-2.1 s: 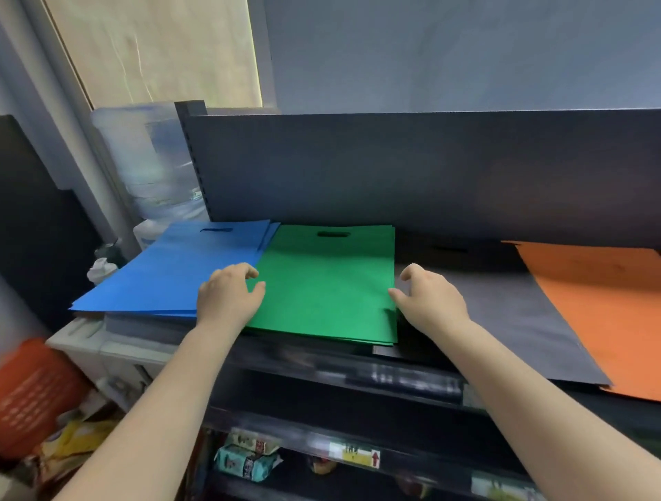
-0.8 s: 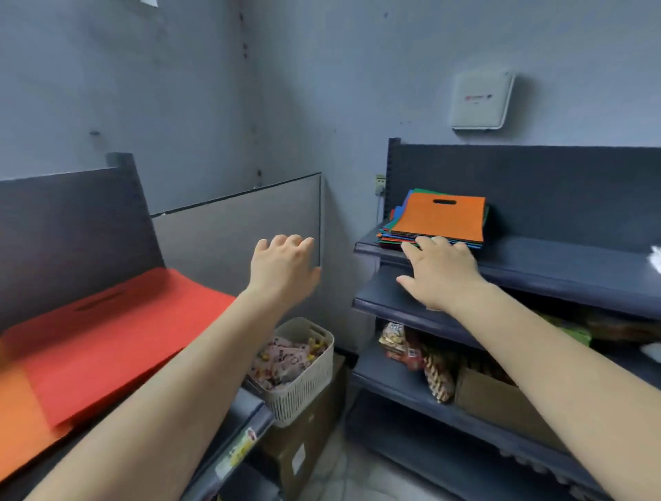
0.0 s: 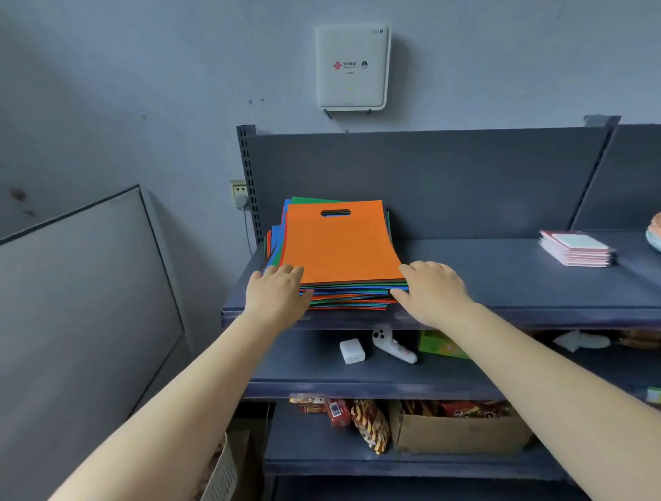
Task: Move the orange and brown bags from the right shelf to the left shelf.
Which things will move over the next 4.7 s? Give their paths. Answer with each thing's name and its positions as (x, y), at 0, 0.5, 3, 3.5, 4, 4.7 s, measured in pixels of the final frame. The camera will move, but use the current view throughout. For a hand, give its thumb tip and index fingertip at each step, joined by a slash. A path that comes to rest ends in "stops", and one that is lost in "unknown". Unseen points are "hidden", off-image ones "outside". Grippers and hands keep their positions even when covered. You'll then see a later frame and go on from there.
left hand: (311, 285)/(299, 272) (320, 273)/(313, 268) unknown
right hand: (390, 284)/(403, 271) (391, 265)/(406, 279) unknown

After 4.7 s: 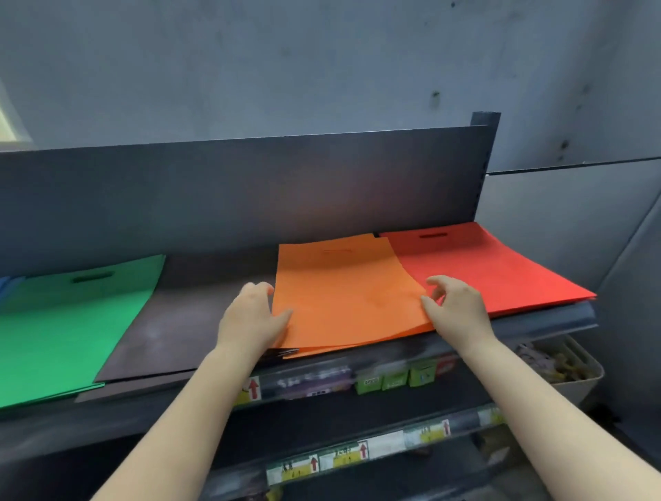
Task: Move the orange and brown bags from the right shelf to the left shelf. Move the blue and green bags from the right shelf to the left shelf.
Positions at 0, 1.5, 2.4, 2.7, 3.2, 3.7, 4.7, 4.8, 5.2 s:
orange bag: (346, 291) hidden hidden hidden hidden hidden (282, 275) stops
blue bag: hidden outside outside outside outside outside outside outside (633, 241)
green bag: hidden hidden outside outside outside outside (658, 244) (619, 239) (470, 251)
left hand: (290, 303)/(270, 284) outside outside outside outside outside (630, 288)/(653, 284) (597, 291)/(616, 288) (450, 317)/(464, 313)
right hand: (422, 296)/(425, 279) outside outside outside outside outside outside outside outside

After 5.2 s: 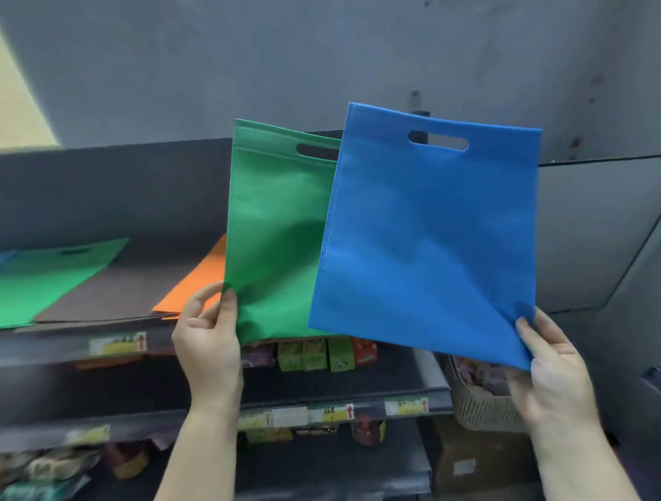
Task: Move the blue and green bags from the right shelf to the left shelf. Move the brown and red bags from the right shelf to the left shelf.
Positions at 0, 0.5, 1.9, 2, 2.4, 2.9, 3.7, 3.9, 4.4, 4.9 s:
blue bag: (432, 232) (205, 237) outside outside outside outside outside outside outside hidden
green bag: (281, 236) (45, 264) outside outside (1, 304) (8, 295) (8, 295) (8, 295) (8, 295) hidden
left hand: (229, 286)/(229, 282) outside outside outside outside outside outside outside (109, 283)/(124, 251) (375, 316)/(389, 273)
right hand: (514, 317)/(513, 298) (303, 303)/(290, 288) (46, 247)/(45, 234) (46, 247)/(41, 235) (8, 252)/(1, 239) outside outside outside (123, 306)/(163, 272) (471, 391)/(546, 353)

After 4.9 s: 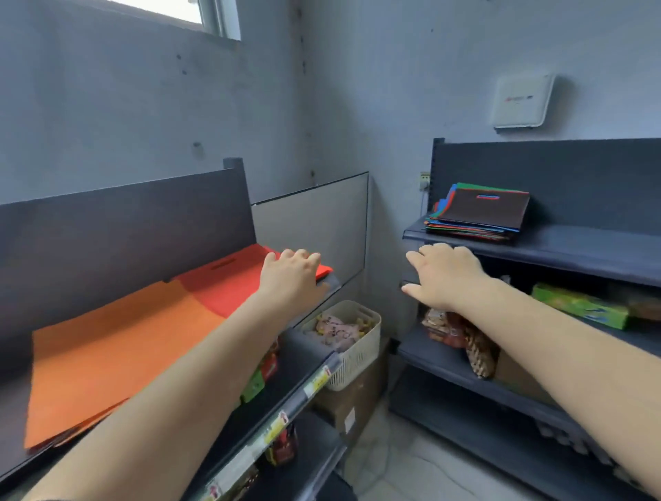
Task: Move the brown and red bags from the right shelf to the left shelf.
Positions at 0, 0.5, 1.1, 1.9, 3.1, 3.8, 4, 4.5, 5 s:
dark brown bag: (485, 209) (485, 209) (485, 209) (493, 209) (501, 204) (424, 190) (374, 199) (285, 224) (174, 273)
red bag: hidden hidden hidden (457, 196) (451, 201) (352, 190) (297, 204) (249, 293) (257, 280)
left hand: (330, 279)/(319, 256) (419, 220)/(412, 208) (465, 217)/(459, 208) (472, 222)/(470, 219) (435, 203)/(434, 203) (353, 205)/(353, 207) (304, 224)/(305, 226) (220, 273)/(221, 278) (118, 319)/(107, 319)
right hand: (397, 281)/(408, 253) (475, 230)/(486, 215) (504, 220)/(511, 215) (518, 222)/(528, 225) (544, 217)/(547, 213) (464, 212)/(466, 202) (417, 222)/(417, 212) (344, 231)/(343, 221) (244, 261)/(240, 251)

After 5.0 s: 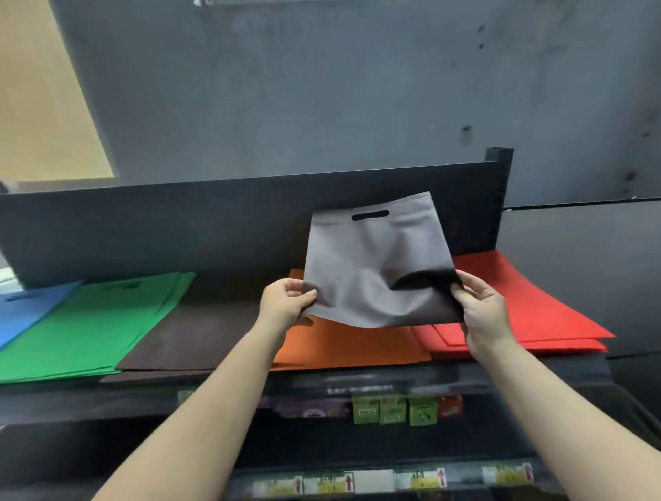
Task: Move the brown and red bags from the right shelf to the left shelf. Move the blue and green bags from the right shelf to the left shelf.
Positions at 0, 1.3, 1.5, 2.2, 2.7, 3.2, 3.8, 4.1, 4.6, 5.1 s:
dark brown bag: (379, 265) (199, 343) stops
left hand: (315, 294)/(310, 289) (344, 275)/(340, 257) (443, 268)/(433, 249) outside outside outside outside outside outside outside
right hand: (450, 285)/(449, 272) (415, 291)/(436, 272) (562, 291)/(585, 270) outside outside outside unknown

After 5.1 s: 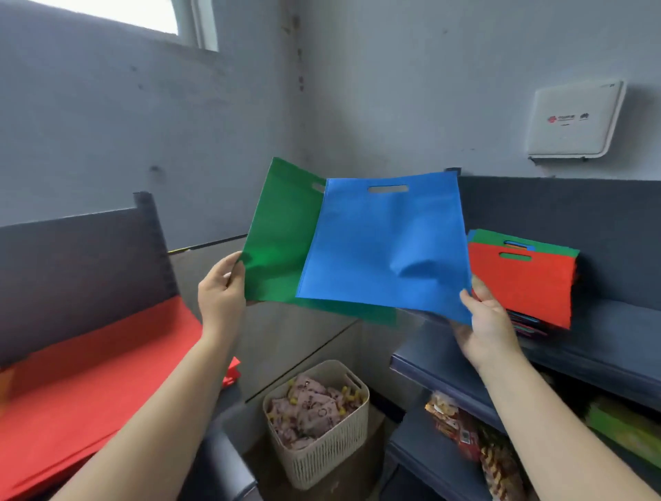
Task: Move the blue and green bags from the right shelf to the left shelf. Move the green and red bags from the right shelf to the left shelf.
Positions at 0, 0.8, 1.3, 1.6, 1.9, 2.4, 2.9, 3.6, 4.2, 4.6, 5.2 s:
blue bag: (387, 245) outside hidden hidden hidden hidden hidden hidden hidden hidden hidden
right hand: (457, 291)/(459, 268) outside unknown

